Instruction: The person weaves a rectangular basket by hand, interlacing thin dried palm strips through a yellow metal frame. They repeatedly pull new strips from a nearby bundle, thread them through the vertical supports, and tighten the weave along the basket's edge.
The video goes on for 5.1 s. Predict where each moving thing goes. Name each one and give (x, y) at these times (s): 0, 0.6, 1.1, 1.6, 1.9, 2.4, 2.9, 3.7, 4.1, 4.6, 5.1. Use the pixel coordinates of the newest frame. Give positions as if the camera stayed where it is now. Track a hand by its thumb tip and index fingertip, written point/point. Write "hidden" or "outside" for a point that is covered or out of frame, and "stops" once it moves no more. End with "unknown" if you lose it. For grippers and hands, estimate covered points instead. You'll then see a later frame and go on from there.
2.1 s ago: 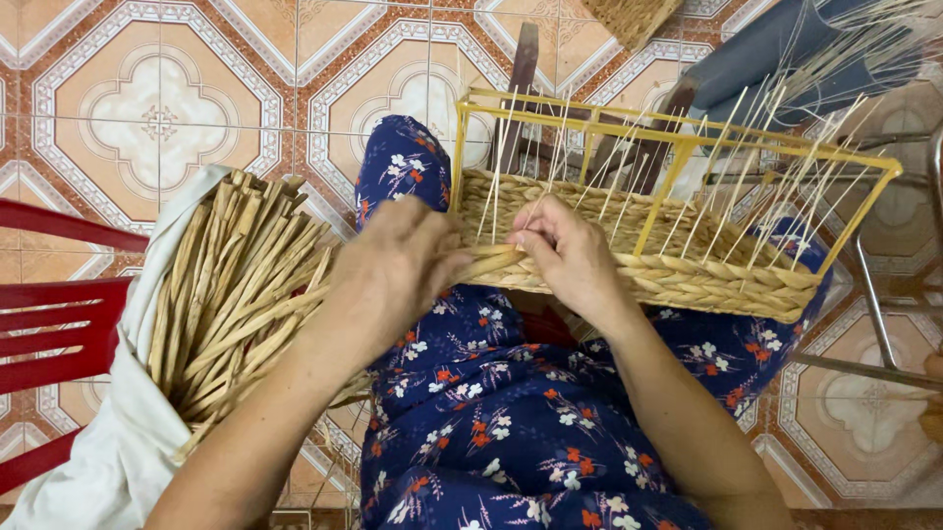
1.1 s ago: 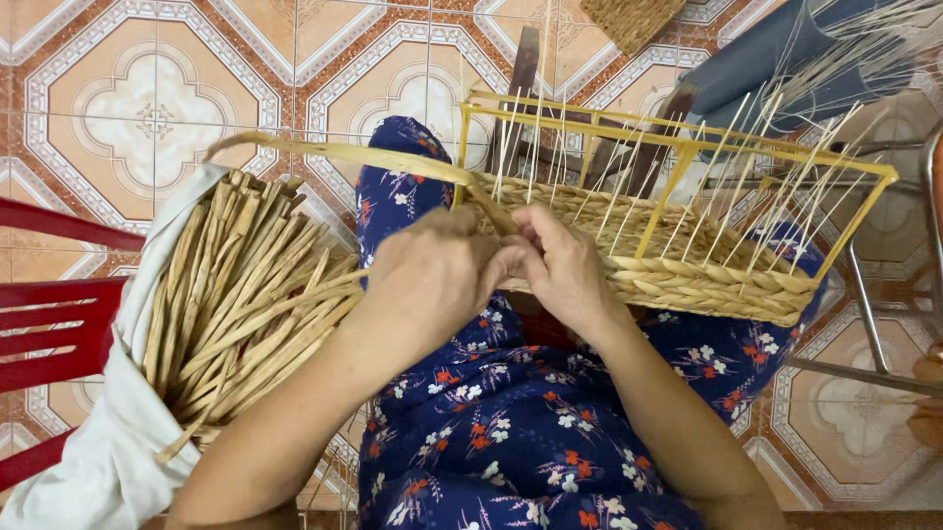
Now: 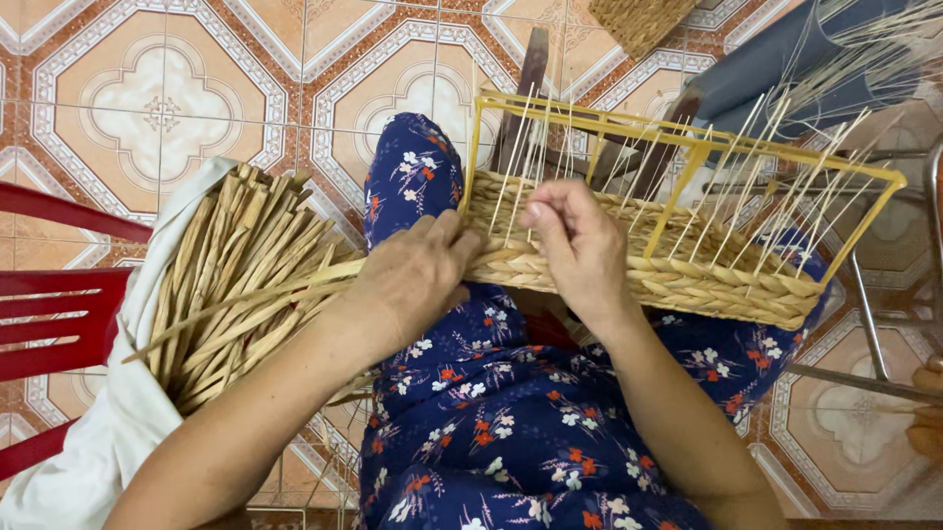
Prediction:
woven basket with yellow metal frame: (656, 225) (649, 223) (636, 224) (638, 229) (643, 226) (663, 221) (655, 220) (651, 218) (645, 216) (646, 219) (653, 218)
long dried palm strip: (258, 297) (345, 309) (410, 317) (410, 317) (410, 317) (410, 317) (410, 317) (298, 319) (217, 321) (323, 103) (462, 31)
short dried palm strip: hidden (437, 154) (383, 237) (406, 246) (406, 246) (406, 246) (348, 239) (349, 259) hidden hidden hidden
bent dried palm strip: hidden hidden hidden hidden hidden hidden (229, 246) (225, 226) (199, 217) (202, 237) (252, 249)
left hand: (469, 291)/(477, 240) (473, 222)/(485, 227) (447, 252)/(427, 227) (284, 218)/(284, 217) (284, 205)/(276, 209) unknown
right hand: (533, 210)/(531, 205) (497, 237)/(499, 225) (489, 246)/(480, 230) (537, 238)/(532, 215) (571, 245)/(560, 234) (531, 242)/(529, 210) (514, 254)/(514, 250) (500, 220)/(498, 215) (477, 235)/(477, 223) (485, 228)/(494, 210) (472, 222)/(470, 216)

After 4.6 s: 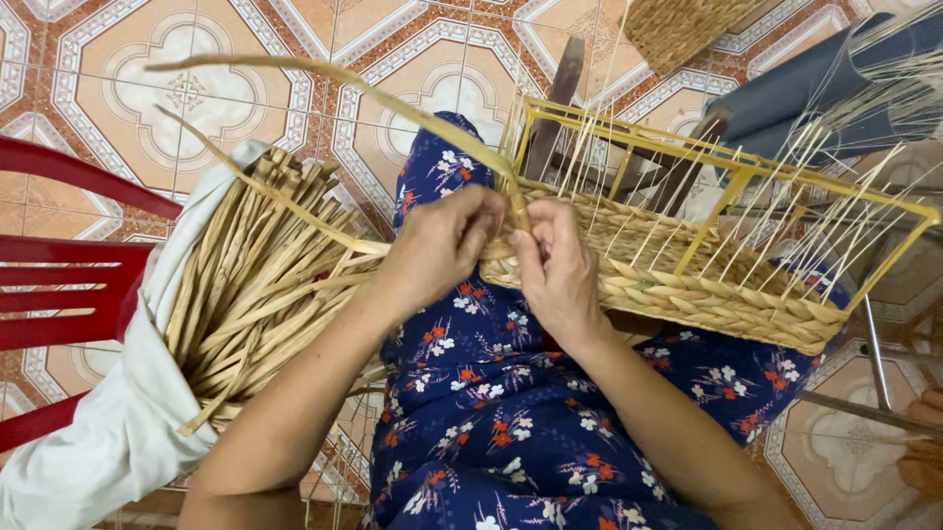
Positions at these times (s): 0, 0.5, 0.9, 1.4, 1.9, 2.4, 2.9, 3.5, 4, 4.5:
long dried palm strip: (368, 91) (512, 33) (623, 81) (283, 202) (333, 191) (240, 119) (299, 369) (388, 344) (386, 315) (438, 377)
bent dried palm strip: (302, 213) (320, 231) (348, 278) (348, 278) (348, 278) (315, 213) (479, 95) (524, 153) (532, 169) (563, 209)
left hand: (493, 220)/(494, 208) (493, 181)/(513, 189) (459, 210)/(465, 222) (244, 193)/(274, 183) (490, 290)/(474, 258) (466, 233)/(474, 236) (493, 209)/(490, 198) (497, 232)/(506, 221) (503, 245)/(501, 225) (492, 261)/(508, 225)
right hand: (521, 231)/(533, 214) (507, 223)/(505, 217) (531, 223)/(521, 203) (522, 217)/(514, 197) (476, 216)/(491, 216) (466, 215)/(472, 210) (515, 212)/(505, 202) (513, 210)/(528, 185) (533, 229)/(540, 218) (566, 286)/(557, 280)

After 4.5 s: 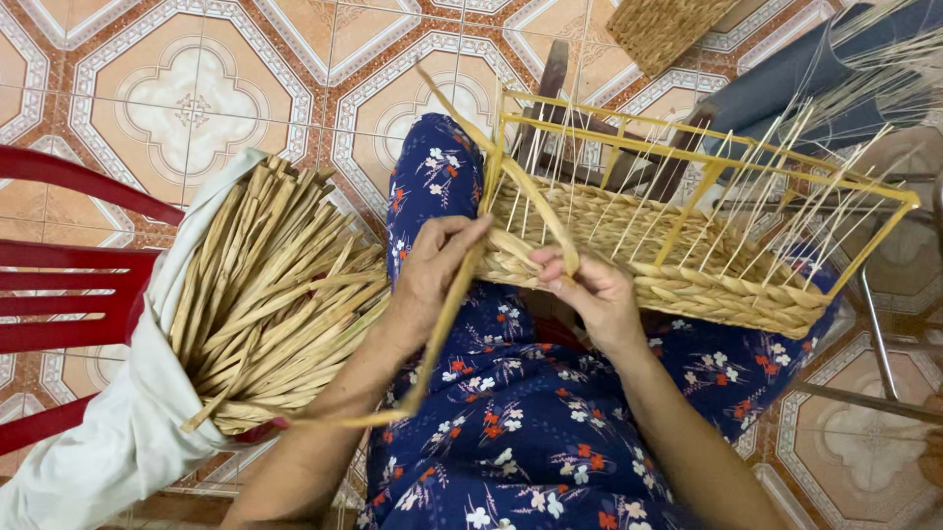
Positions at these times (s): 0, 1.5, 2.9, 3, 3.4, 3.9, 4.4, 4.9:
long dried palm strip: (427, 368) (636, 396) (683, 317) (712, 316) (751, 340) (775, 328) stops
bent dried palm strip: (538, 199) (726, 338) (556, 296) (523, 264) (591, 367) (599, 364) (722, 317) (735, 266)
left hand: (478, 255)/(491, 219) (506, 231)/(505, 221) (524, 229)/(522, 220) (538, 233)/(540, 217) (530, 227)/(537, 224) (533, 232)/(533, 223) (536, 240)/(536, 229) (552, 244)/(553, 239)
right hand: (552, 278)/(543, 272) (561, 268)/(574, 224) (560, 248)/(553, 242) (549, 284)/(542, 271) (562, 263)/(571, 248) (577, 337)/(563, 327) (565, 236)/(558, 229) (643, 282)/(653, 237)

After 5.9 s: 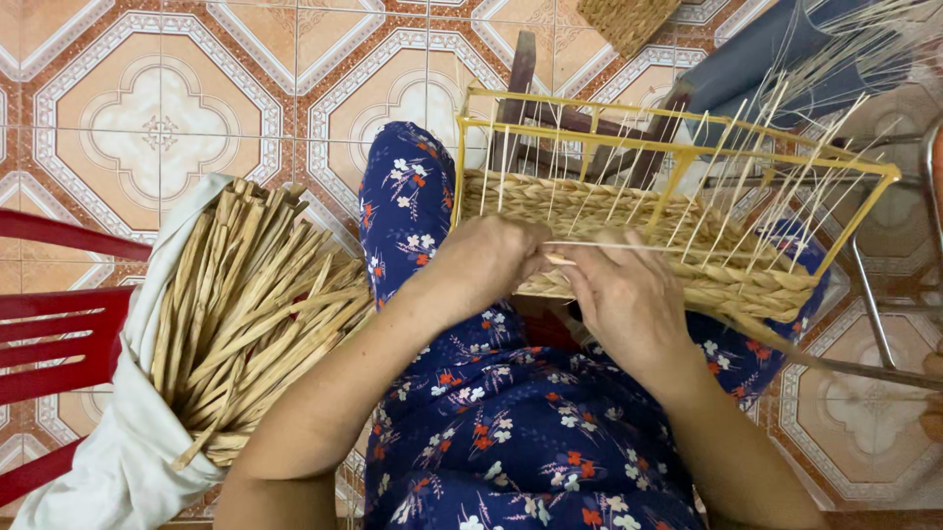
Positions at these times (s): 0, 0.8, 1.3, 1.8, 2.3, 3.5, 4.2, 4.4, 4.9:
bent dried palm strip: (609, 287) (590, 332) (590, 332) (616, 268) hidden hidden hidden hidden hidden
left hand: (547, 258)/(535, 247) (545, 249)/(550, 252) (527, 230)/(530, 201) (555, 257)/(552, 245) (549, 241)/(549, 240) (591, 259)/(583, 241) (586, 244)/(587, 238) (590, 246)/(602, 243) (584, 265)/(598, 233)
right hand: (568, 272)/(567, 256) (583, 284)/(582, 261) (615, 274)/(625, 266) (628, 279)/(621, 261) (581, 245)/(573, 237) (651, 285)/(644, 264) (638, 278)/(630, 251) (663, 283)/(669, 259) (634, 324)/(644, 300)

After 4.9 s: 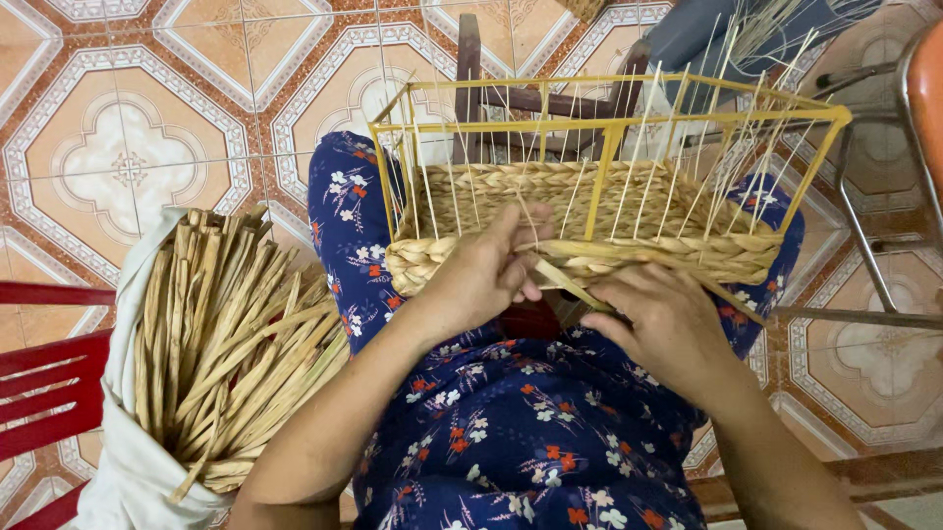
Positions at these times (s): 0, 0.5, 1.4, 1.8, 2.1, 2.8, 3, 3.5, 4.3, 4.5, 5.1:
woven basket with yellow metal frame: (592, 187) (591, 186) (593, 191) (590, 192) (592, 193) (577, 215) (575, 222) (579, 217) (587, 186) (583, 189) (568, 194)
left hand: (534, 258)/(543, 224) (543, 241)/(542, 236) (542, 236)/(538, 214) (587, 266)/(577, 254) (574, 246)/(560, 244) (569, 239)/(568, 239) (526, 234)/(537, 214) (390, 237)/(390, 218) (448, 223)/(447, 187) (559, 262)/(591, 227) (571, 263)/(572, 250)
right hand: (592, 310)/(599, 284) (573, 237)/(569, 220) (635, 286)/(644, 268) (627, 236)/(631, 224) (577, 242)/(562, 216) (657, 218)/(634, 216) (700, 247)/(669, 244) (753, 265)/(719, 259) (657, 333)/(673, 306) (649, 317)/(663, 283) (592, 246)/(582, 231)

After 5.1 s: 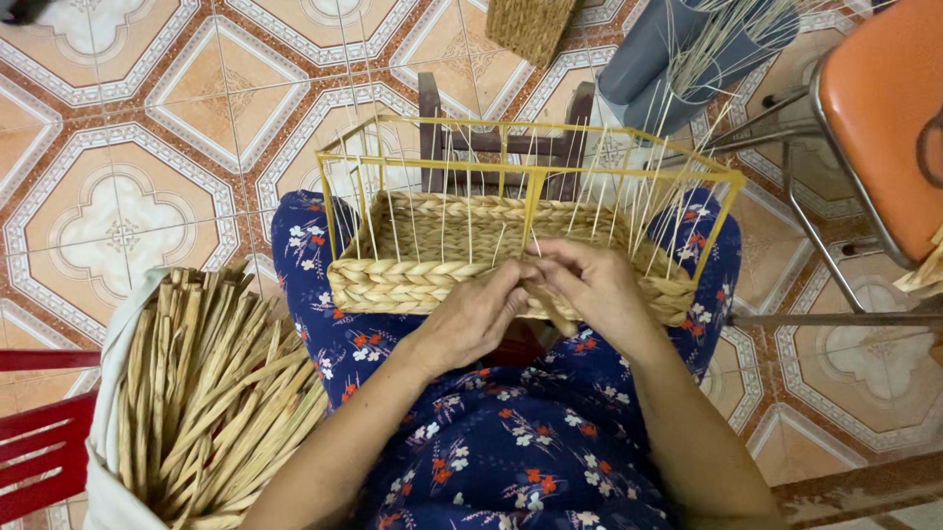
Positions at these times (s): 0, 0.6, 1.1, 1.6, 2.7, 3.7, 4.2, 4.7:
straight dried palm strip: hidden hidden hidden hidden hidden (307, 276) (650, 355) (652, 323)
left hand: (526, 288)/(527, 276) (552, 259)/(572, 243) (546, 249)/(547, 241) (560, 267)/(550, 259) (538, 265)/(544, 233) (292, 310)/(310, 305) (578, 312)/(578, 297) (572, 258)/(572, 246)
right hand: (552, 270)/(541, 256) (614, 291)/(619, 260) (581, 326)/(597, 300) (590, 270)/(585, 251) (638, 293)/(644, 288) (572, 313)/(560, 282) (798, 320)/(790, 310) (762, 316)/(768, 309)

